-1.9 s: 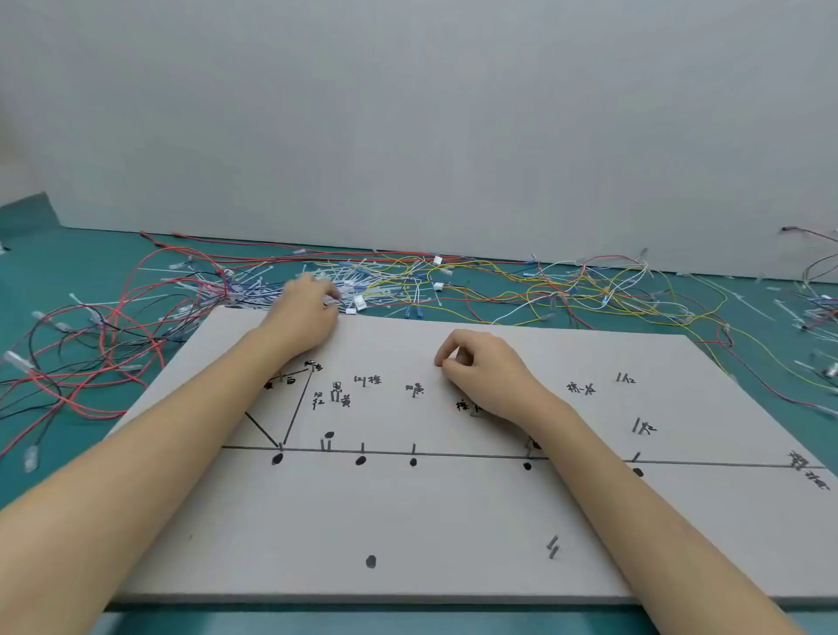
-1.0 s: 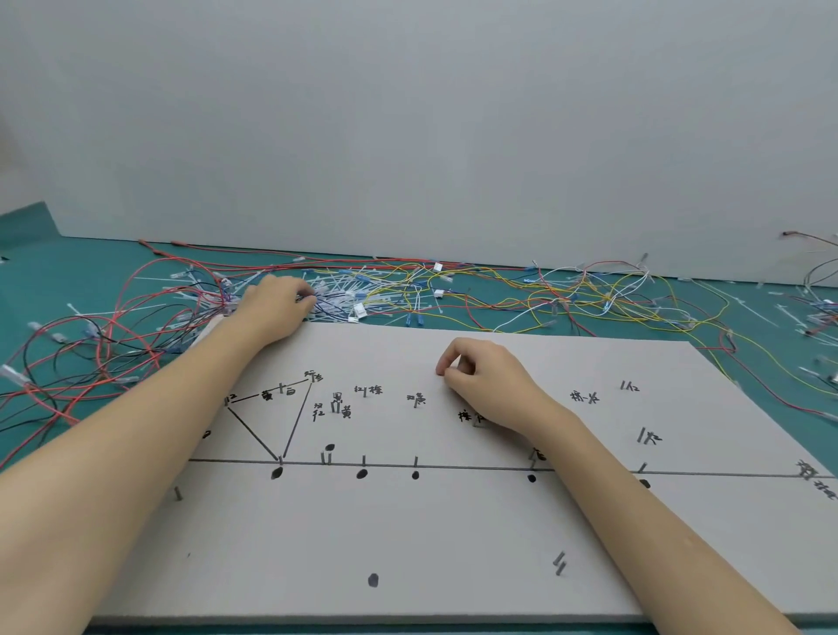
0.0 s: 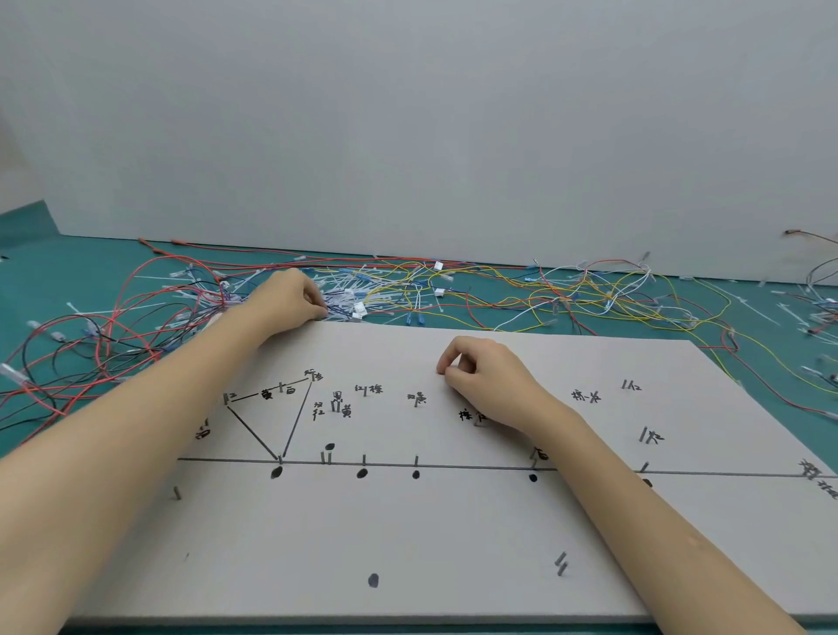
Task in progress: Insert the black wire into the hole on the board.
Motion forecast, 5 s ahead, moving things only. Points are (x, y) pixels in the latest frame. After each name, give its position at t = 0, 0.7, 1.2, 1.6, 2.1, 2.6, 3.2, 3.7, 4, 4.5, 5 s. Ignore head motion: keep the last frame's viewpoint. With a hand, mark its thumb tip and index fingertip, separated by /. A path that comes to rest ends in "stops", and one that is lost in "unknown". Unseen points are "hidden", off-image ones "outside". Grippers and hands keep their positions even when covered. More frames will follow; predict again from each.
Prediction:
short black wire with clear terminals: hidden hidden (276, 256) (247, 206) (297, 250) (304, 259) (349, 330) (340, 363) (280, 455) (276, 480) (303, 478)
left hand: (325, 313)/(326, 314) (325, 304)/(323, 300) (293, 248)/(301, 247) (277, 187)/(281, 186) (354, 250)/(354, 253) (337, 257)/(341, 260) (410, 316)/(410, 326) (374, 354)/(370, 367) (310, 444)/(303, 467) (302, 475)/(291, 496) (319, 473)/(302, 497)
right hand: (453, 368)/(440, 373) (453, 369)/(440, 374) (453, 368)/(440, 373) (453, 367)/(440, 372) (453, 368)/(440, 373) (454, 369)/(441, 374) (421, 327)/(413, 330) (415, 325)/(410, 336) (348, 366)/(354, 376) (330, 378)/(339, 386) (330, 388)/(341, 393)

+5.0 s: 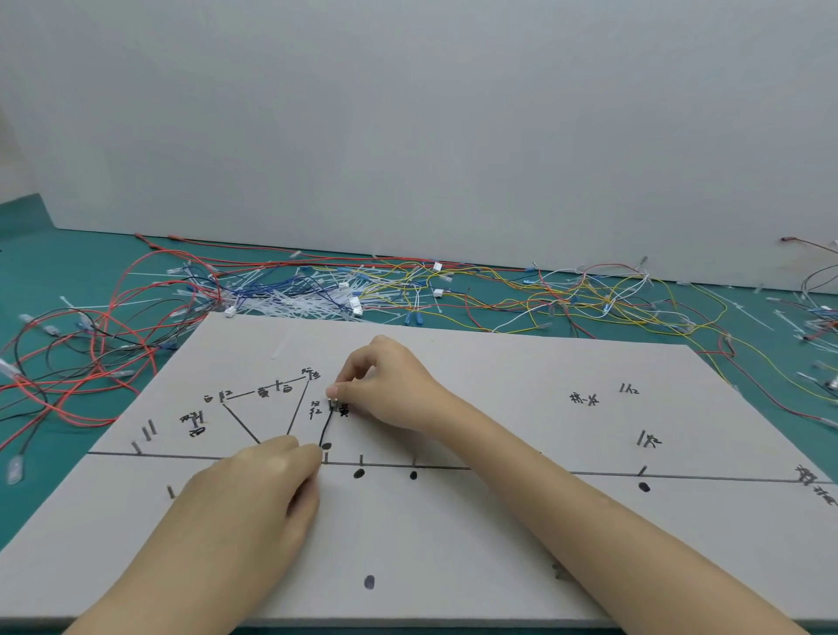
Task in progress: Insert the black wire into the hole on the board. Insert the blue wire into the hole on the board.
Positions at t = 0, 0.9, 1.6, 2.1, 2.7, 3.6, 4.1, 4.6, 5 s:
short black wire with clear terminals: (299, 478) (306, 483) (312, 493) (309, 492) (417, 489) (442, 478) stops
white marked board with pins: (458, 466) (458, 466) (458, 466) (458, 466) (554, 464) (569, 450) (566, 443) stops
left hand: (315, 473)/(298, 497) (331, 459)/(316, 476) (337, 445)/(305, 448) (339, 448)/(308, 469) (442, 432)/(420, 450) (463, 424)/(436, 442) (428, 334)/(403, 359) (346, 301)/(359, 302) (347, 288)/(361, 293)
right hand: (327, 387)/(339, 393) (329, 391)/(338, 394) (408, 381)/(437, 389) (413, 392)/(440, 402) (496, 393)/(525, 399) (506, 377)/(533, 394) (503, 368)/(527, 385) (485, 342)/(492, 357) (479, 343)/(484, 361)

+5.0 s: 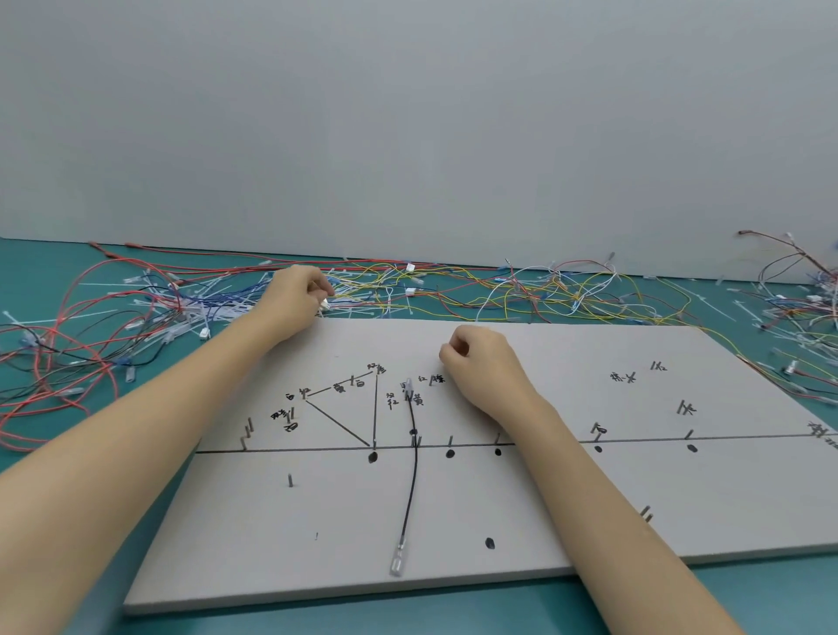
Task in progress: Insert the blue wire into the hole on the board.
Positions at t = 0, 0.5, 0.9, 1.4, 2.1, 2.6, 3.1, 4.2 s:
blue double wire with white connector: (242, 299) (240, 300) (258, 308) (281, 319) (282, 310) (321, 296) (355, 362) (354, 460)
left hand: (316, 292)/(330, 297) (304, 287)/(317, 278) (343, 311)/(354, 309) (372, 339)/(379, 333) (289, 316)/(290, 314) (264, 286)/(277, 270) (320, 342)/(312, 372) (409, 366)/(402, 401)
right hand: (450, 344)/(456, 362) (448, 347)/(451, 364) (403, 315)/(398, 306) (379, 336)/(377, 332) (393, 319)/(397, 324) (445, 289)/(442, 297) (462, 280)/(457, 291) (396, 324)/(391, 321)

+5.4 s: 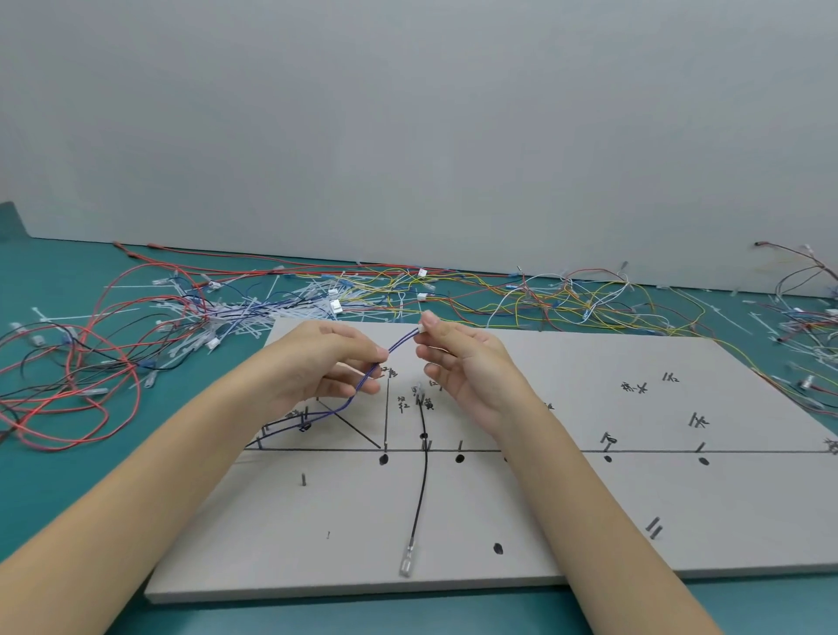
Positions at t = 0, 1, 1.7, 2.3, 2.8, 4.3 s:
blue double wire with white connector: (338, 410) (328, 413) (319, 420) (320, 422) (324, 425) (364, 431)
left hand: (390, 356)/(383, 359) (375, 371)/(370, 380) (373, 375)/(371, 389) (374, 376)/(372, 389) (375, 390)/(378, 407) (389, 414)/(390, 435)
right hand: (419, 314)/(415, 327) (400, 346)/(410, 363) (385, 349)/(392, 361) (383, 348)/(391, 361) (378, 358)/(388, 365) (393, 348)/(389, 370)

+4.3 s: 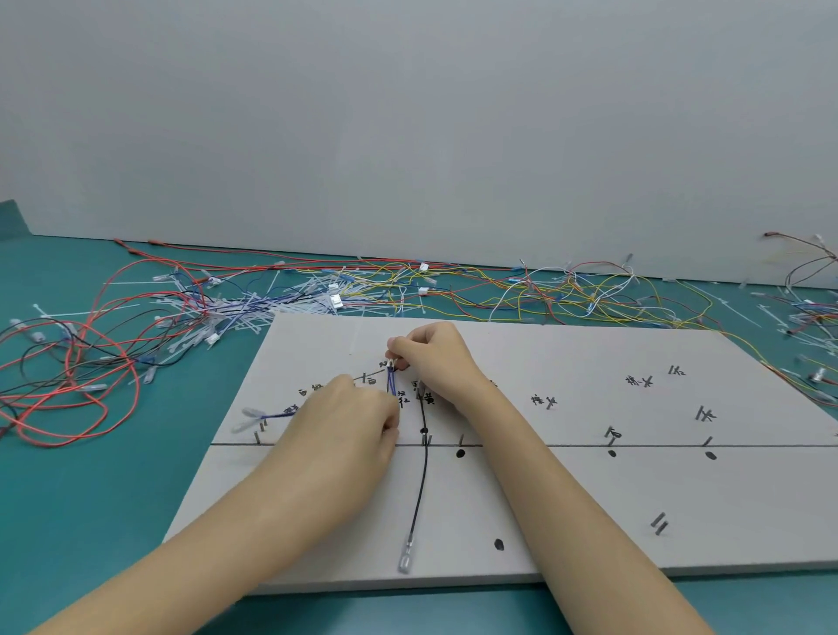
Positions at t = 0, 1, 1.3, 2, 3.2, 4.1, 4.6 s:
blue double wire with white connector: (364, 426) (378, 441) (379, 446) stops
left hand: (388, 409)/(389, 430) (345, 464)/(358, 464) (377, 451)/(362, 468) (343, 417)/(345, 412) (296, 408)/(297, 410) (340, 352)/(355, 351) (331, 353)/(347, 343)

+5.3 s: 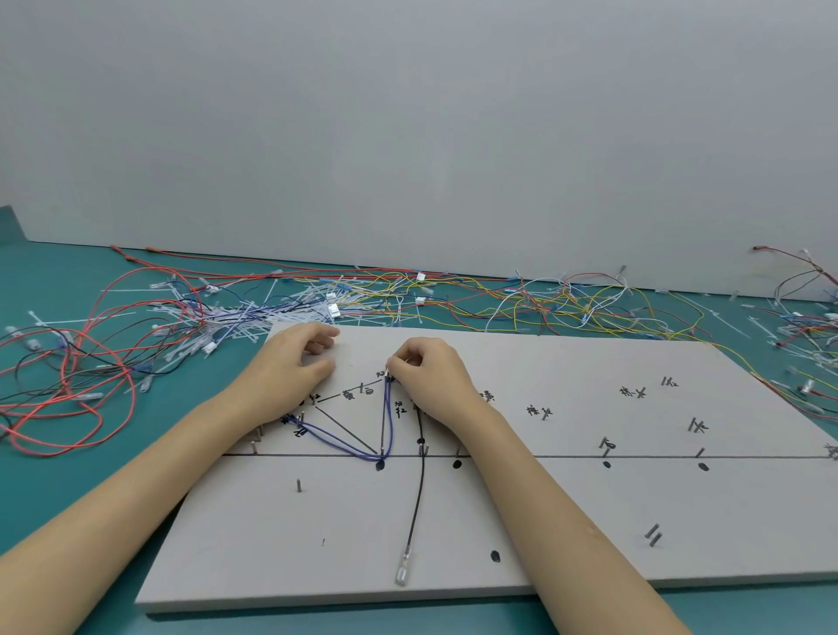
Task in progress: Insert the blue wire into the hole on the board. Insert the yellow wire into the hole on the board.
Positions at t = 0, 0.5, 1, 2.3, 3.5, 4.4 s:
left hand: (326, 358)/(341, 338) (328, 359)/(346, 357) (327, 360)/(346, 357) (309, 317)/(325, 313) (352, 297)/(346, 292) (369, 298)/(360, 284)

